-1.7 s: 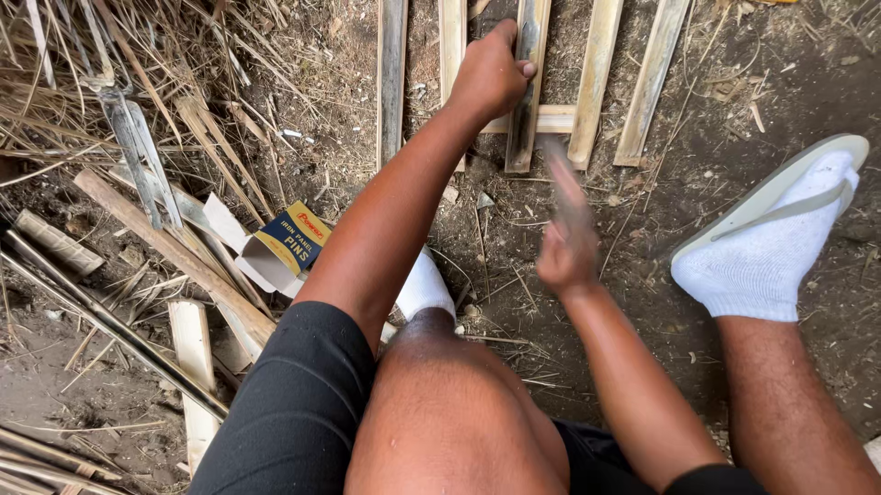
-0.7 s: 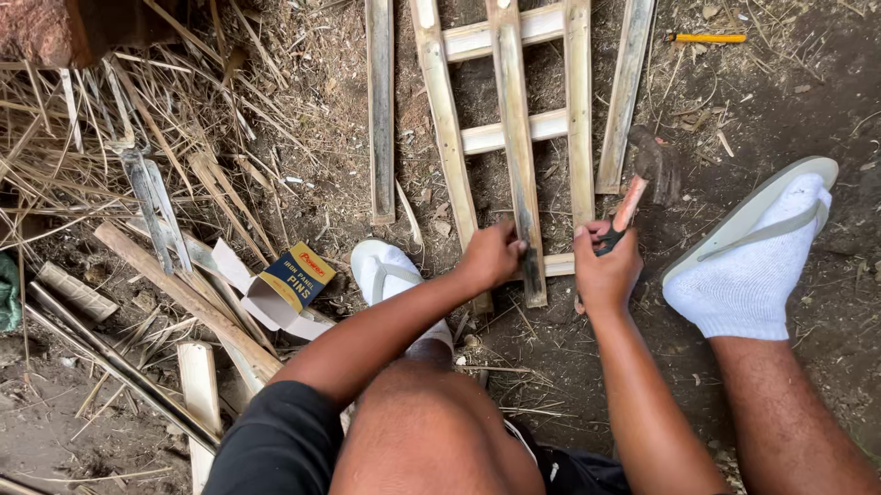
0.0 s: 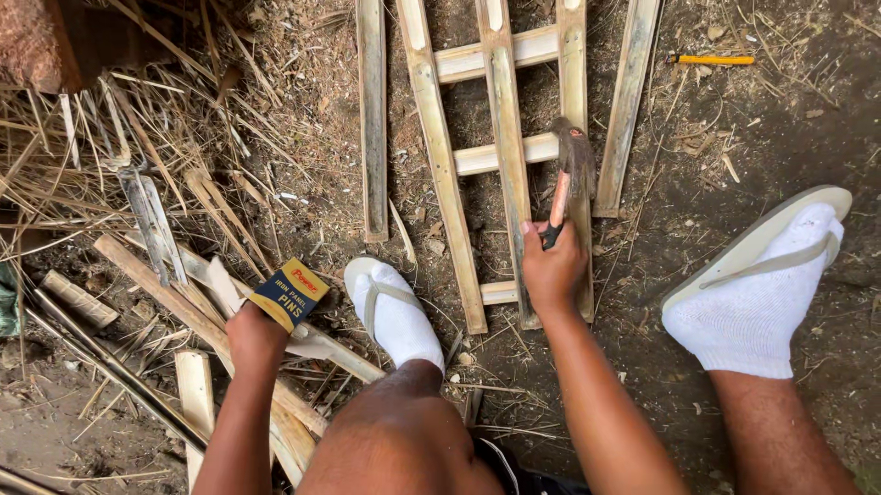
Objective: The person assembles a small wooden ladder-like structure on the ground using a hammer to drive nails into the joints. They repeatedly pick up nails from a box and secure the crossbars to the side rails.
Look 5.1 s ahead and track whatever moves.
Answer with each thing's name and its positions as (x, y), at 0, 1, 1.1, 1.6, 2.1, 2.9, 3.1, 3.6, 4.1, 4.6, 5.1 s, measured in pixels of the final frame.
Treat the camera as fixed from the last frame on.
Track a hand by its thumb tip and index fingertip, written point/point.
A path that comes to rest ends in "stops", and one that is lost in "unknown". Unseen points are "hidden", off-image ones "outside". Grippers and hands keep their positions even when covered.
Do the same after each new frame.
claw hammer: (562, 199) (584, 141) (579, 150) (526, 152) (516, 148) (460, 124) (487, 117) (557, 121) (560, 122) (520, 122) (538, 149)
blue and yellow box of panel pins: (288, 296) (287, 292) (288, 285) (278, 279) stops
left hand: (284, 309)/(270, 307) (271, 312)/(263, 312) (267, 308)/(260, 305) (334, 220)/(334, 209) (477, 56)/(465, 34) (473, 45)/(455, 39) (467, 56)/(448, 39) (503, 85)/(487, 92) (501, 84)/(483, 100) (504, 87)/(485, 101) (510, 87)/(485, 103)
right hand: (528, 225)/(542, 231) (557, 180)/(574, 181) (553, 185)/(570, 187) (545, 167)/(532, 187) (544, 171)/(544, 190) (501, 149)/(515, 148) (518, 140)/(533, 148) (547, 144)/(556, 156) (546, 144)/(556, 157) (547, 158)/(534, 165) (529, 177)/(524, 172)

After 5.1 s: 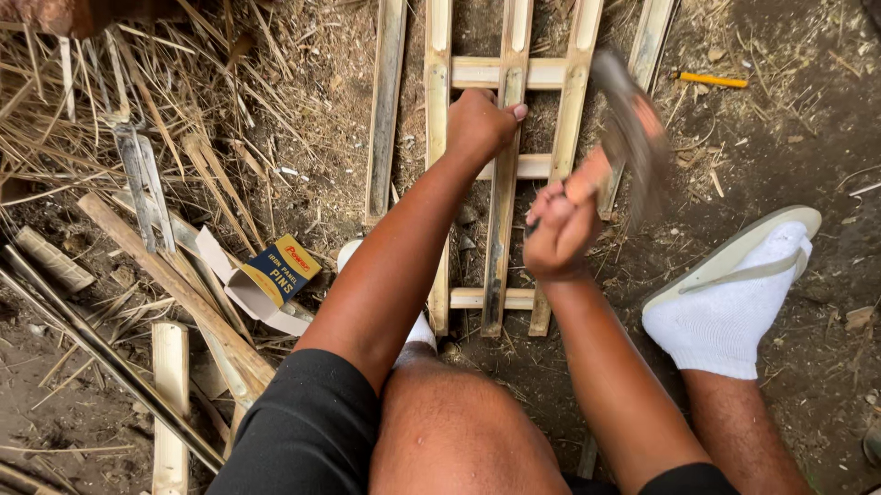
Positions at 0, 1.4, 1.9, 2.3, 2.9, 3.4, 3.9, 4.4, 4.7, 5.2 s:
claw hammer: (606, 158) (693, 207) stops
ladder-like bamboo frame: (505, 166) (495, 111) (513, 146) (513, 146) (513, 146) (513, 146) (514, 163) (513, 155) (509, 150) (513, 146)
grey bamboo slat: (384, 110) (384, 110) (400, 88) (366, 112) (516, 186) (523, 175) (523, 175) (533, 153) (548, 146) (484, 158)
left hand: (524, 107)/(498, 120) (509, 46)/(490, 58) (400, 152)/(379, 136) (364, 171)/(345, 142) (488, 247)/(489, 228) (405, 221)/(400, 206) (433, 230)/(422, 230) (453, 217)/(443, 218) (454, 221)/(442, 218) (480, 178)/(477, 167)
right hand: (553, 190)/(543, 186) (614, 192)/(648, 172) (599, 177)/(632, 153) (617, 175)/(645, 153) (507, 212)/(509, 200) (529, 219)/(543, 203) (530, 262)/(556, 249) (534, 231)/(563, 215) (551, 234)/(559, 228) (484, 243)/(492, 239)

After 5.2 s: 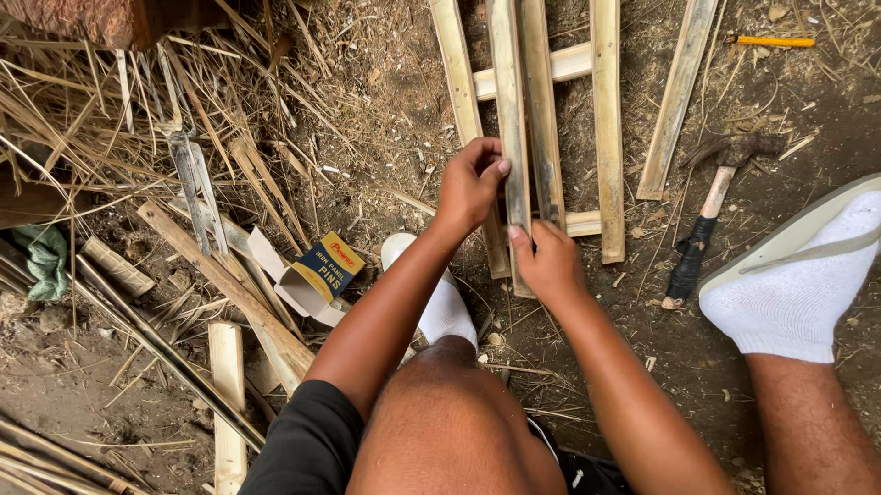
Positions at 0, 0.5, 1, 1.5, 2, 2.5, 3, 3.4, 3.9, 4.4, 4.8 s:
ladder-like bamboo frame: (545, 127) (545, 127) (545, 127) (545, 127) (545, 127) (545, 127) (539, 125) (554, 86) (507, 72) stops
grey bamboo slat: (512, 140) (500, 134) (501, 130) (500, 137) (491, 117) (507, 148) (508, 118) (508, 118) (523, 110) (523, 124) (519, 112)
left hand: (510, 161)/(508, 149) (497, 147)/(486, 134) (501, 143)/(484, 150) (505, 150)/(496, 71) (508, 152)/(499, 72) (507, 148)/(500, 71) (464, 131)/(454, 117) (450, 27)/outside (304, 299)/(302, 294) (313, 289)/(305, 282) (313, 286)/(303, 281)
right hand: (515, 229)/(525, 224) (522, 232)/(529, 233) (518, 226)/(527, 225) (515, 226)/(526, 228) (517, 226)/(524, 230) (552, 242)/(558, 238) (549, 256)/(556, 256) (552, 174)/(557, 176) (509, 198)/(509, 192) stops

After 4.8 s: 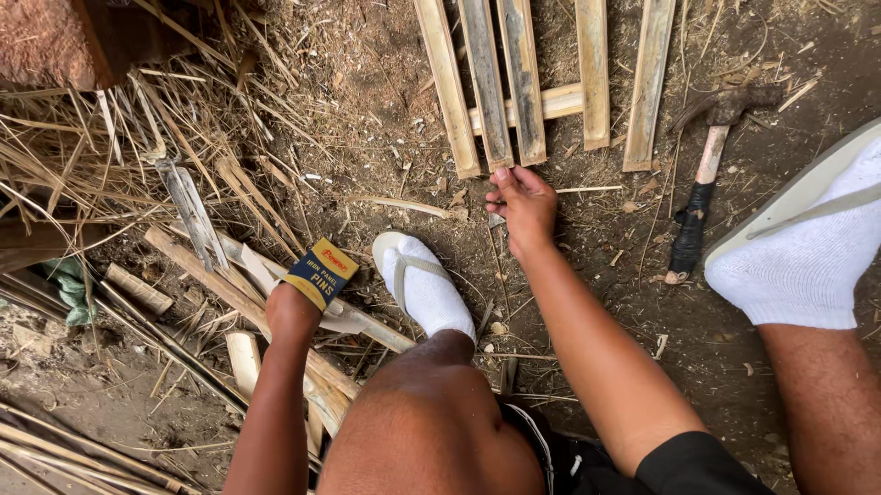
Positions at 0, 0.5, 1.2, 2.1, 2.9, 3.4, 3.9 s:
claw hammer: (706, 176) (706, 176) (589, 164) (539, 220) (511, 221) (505, 212) (496, 181)
grey bamboo slat: (486, 83) (484, 77) (459, 46) (451, 22) (459, 30) (457, 22) (452, 5)
left hand: (317, 292)/(307, 288) (310, 267)/(308, 253) (456, 108)/(454, 95) (459, 136)/(453, 59) (470, 139)/(460, 46) (466, 141)/(459, 46) (462, 139)/(457, 46)
right hand: (500, 171)/(499, 168) (649, 204)/(684, 178) (600, 189)/(586, 200) (548, 233)/(554, 240) (541, 207)/(525, 232) (530, 211)/(522, 230) (520, 193)/(522, 193)

